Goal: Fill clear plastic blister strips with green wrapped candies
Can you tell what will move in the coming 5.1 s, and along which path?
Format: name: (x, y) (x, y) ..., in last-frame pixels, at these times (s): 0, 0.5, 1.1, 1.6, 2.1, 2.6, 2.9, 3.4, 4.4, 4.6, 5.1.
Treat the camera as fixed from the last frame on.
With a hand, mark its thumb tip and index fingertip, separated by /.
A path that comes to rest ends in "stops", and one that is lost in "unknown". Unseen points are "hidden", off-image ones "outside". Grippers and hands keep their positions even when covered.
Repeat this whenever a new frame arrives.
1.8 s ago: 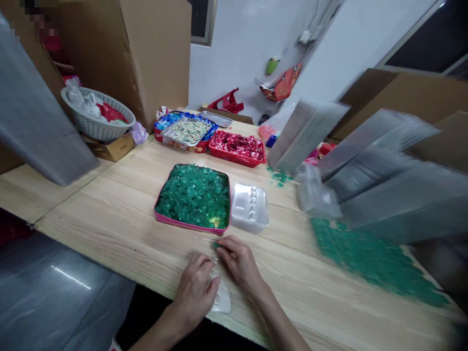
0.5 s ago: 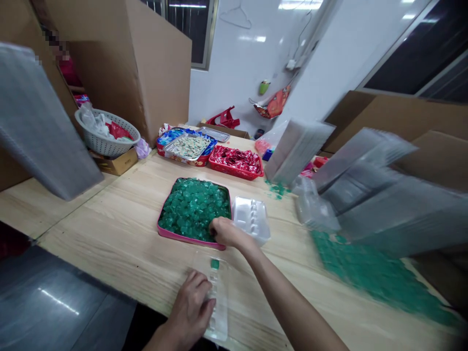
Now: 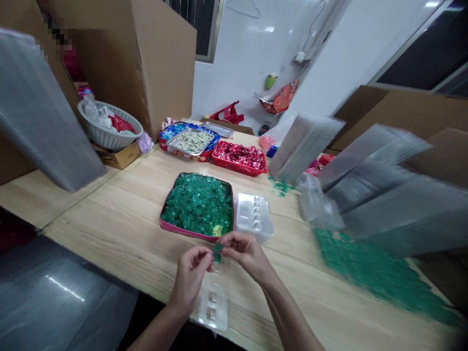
green wrapped candy: (218, 248) (223, 277) (214, 268) stops
green wrapped candy: hidden hidden hidden (212, 226) (219, 258) (219, 288) (215, 275) (212, 284) hidden hidden (216, 281)
green wrapped candy: hidden hidden hidden hidden hidden hidden hidden hidden (218, 262) (218, 281) (215, 295)
left hand: (211, 256)/(215, 258) (221, 281)/(224, 292) (210, 290)/(215, 298) (211, 288)/(214, 298) (219, 257)/(222, 267) (217, 286)/(216, 296) (204, 282)/(207, 285) (202, 283)/(208, 286) (218, 263)/(220, 269) (214, 274)/(214, 279) (208, 278)/(211, 282)
right hand: (220, 250)/(221, 245) (225, 279)/(226, 274) (216, 267)/(211, 270) (214, 228)/(209, 231) (229, 265)/(223, 269) (225, 293)/(220, 288) (223, 283)/(215, 281) (218, 287)/(212, 296) (222, 265)/(220, 257) (224, 286)/(220, 280) (219, 294)/(213, 302)

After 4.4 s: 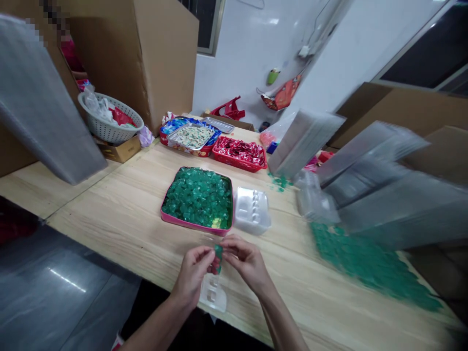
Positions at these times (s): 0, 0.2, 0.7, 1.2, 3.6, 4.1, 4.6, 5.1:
clear plastic blister strip: (214, 279) (214, 279) (213, 278) (213, 275) outside outside stops
green wrapped candy: (217, 247) (217, 247) (217, 247) (217, 247) (430, 321) (425, 316) stops
green wrapped candy: (216, 258) (216, 258) (216, 258) (216, 258) (450, 341) (438, 333) stops
green wrapped candy: hidden hidden (216, 268) (216, 268) outside outside stops
green wrapped candy: (218, 251) (217, 269) (214, 281) (213, 282) outside outside stops
left hand: (218, 251)/(219, 257) (214, 262)/(213, 267) (208, 266)/(210, 270) (207, 261)/(208, 267) unknown
right hand: (222, 254)/(220, 246) (223, 273)/(219, 267) (218, 281)/(212, 287) (206, 221)/(203, 216) outside (281, 227)/(274, 226) (270, 222)/(264, 224) (276, 216)/(271, 221)

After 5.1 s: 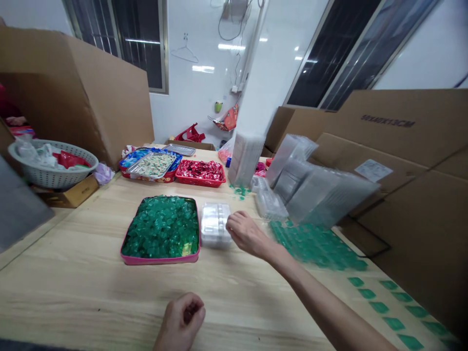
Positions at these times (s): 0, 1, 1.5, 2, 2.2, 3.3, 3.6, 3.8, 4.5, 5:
clear plastic blister strip: (217, 214) (189, 311) (192, 308) (194, 306) (192, 306) (184, 307) (180, 308) (180, 318) stops
thin stack of clear blister trays: (216, 220) (196, 230) (203, 228) (207, 225) (216, 220) stops
green wrapped candy: hidden hidden hidden hidden hidden hidden (179, 238) (180, 248) (186, 306) (185, 305)
left hand: (204, 308)/(204, 315) (193, 320)/(198, 317) unknown
right hand: (230, 229)/(228, 235) (204, 324)/(200, 323) (215, 236)/(216, 242) (225, 231)/(223, 223) (234, 224)/(230, 219) (175, 239)/(173, 237) (178, 241)/(175, 240) (177, 250)/(176, 249) (191, 313)/(186, 307) (193, 315)/(185, 308)

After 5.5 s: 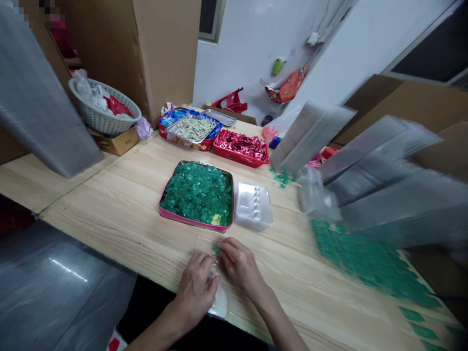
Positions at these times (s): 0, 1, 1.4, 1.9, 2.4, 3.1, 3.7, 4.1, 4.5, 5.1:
green wrapped candy: hidden (209, 215) (212, 215) (221, 243) (224, 250) (228, 266) (230, 282) (228, 280) (224, 273) (227, 270)
left hand: (214, 275)/(220, 266) (213, 275)/(218, 272) (211, 265)/(215, 266) (220, 245)/(223, 247) (223, 252)/(225, 256) (224, 270)/(230, 263) (229, 284)/(230, 279) (230, 287)/(222, 281) (225, 274)/(219, 269) (215, 256)/(222, 263)
right hand: (224, 250)/(214, 249) (210, 220)/(204, 219) (209, 217)/(209, 216) (223, 252)/(222, 241) (227, 254)/(228, 252) (229, 271)/(230, 269) (232, 282)/(230, 284) (229, 280)/(232, 280) (228, 272)/(230, 270) (227, 274)/(227, 265)

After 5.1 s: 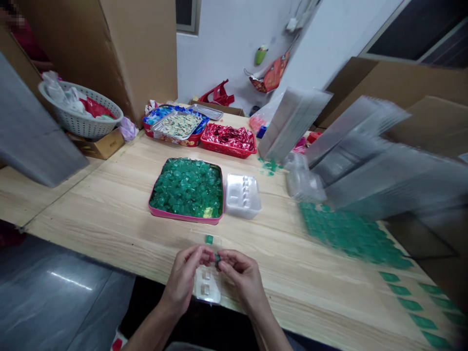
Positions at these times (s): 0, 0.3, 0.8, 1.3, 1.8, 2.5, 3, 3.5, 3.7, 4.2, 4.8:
green wrapped candy: (217, 258) (221, 255) (218, 245) (205, 249) (202, 247) (207, 247) stops
green wrapped candy: hidden hidden hidden hidden hidden hidden (185, 210) (186, 244) (198, 254) (211, 273) (209, 266)
left hand: (205, 247)/(212, 253) (204, 252)/(215, 252) (185, 243)/(200, 246) (186, 242)/(199, 246) (186, 239)/(199, 246) (188, 227)/(191, 231) (187, 228)/(189, 232) (197, 245)/(198, 235) (203, 254)/(206, 243) (210, 267)/(207, 257) (206, 262)/(208, 260)
right hand: (218, 262)/(218, 254) (224, 257)/(223, 252) (218, 250)/(220, 244) (210, 251)/(202, 251) (209, 247)/(199, 246) (197, 207)/(196, 207) (189, 210)/(188, 210) (198, 241)/(199, 239) (203, 255)/(204, 248) (209, 266)/(212, 259) (208, 263)/(212, 258)

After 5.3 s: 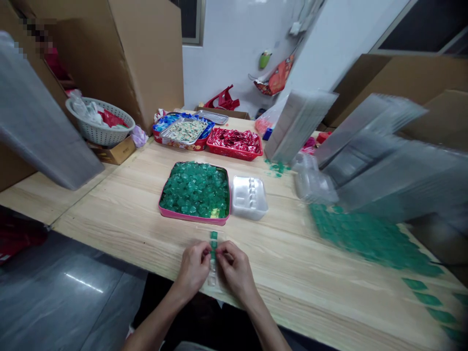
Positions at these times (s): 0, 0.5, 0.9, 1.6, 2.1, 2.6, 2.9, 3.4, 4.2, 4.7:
green wrapped candy: hidden hidden (209, 208) (221, 258) (212, 268) (221, 265) stops
green wrapped candy: hidden hidden hidden hidden hidden hidden (209, 208) (210, 207) (224, 253) (224, 275)
left hand: (208, 256)/(216, 255) (209, 258)/(217, 259) (207, 248)/(211, 249) (222, 256)/(221, 261) (208, 245)/(208, 253) (217, 243)/(217, 249) (216, 244)/(216, 248) (215, 243)/(214, 248) (226, 258)/(221, 254) (224, 274)/(220, 270)
right hand: (218, 253)/(215, 255) (216, 224)/(210, 226) (205, 211)/(204, 208) (223, 257)/(223, 251) (213, 271)/(210, 276) (216, 225)/(213, 228) (210, 213)/(207, 213) (210, 211)/(208, 210) (225, 259)/(227, 252) (225, 276)/(229, 271)

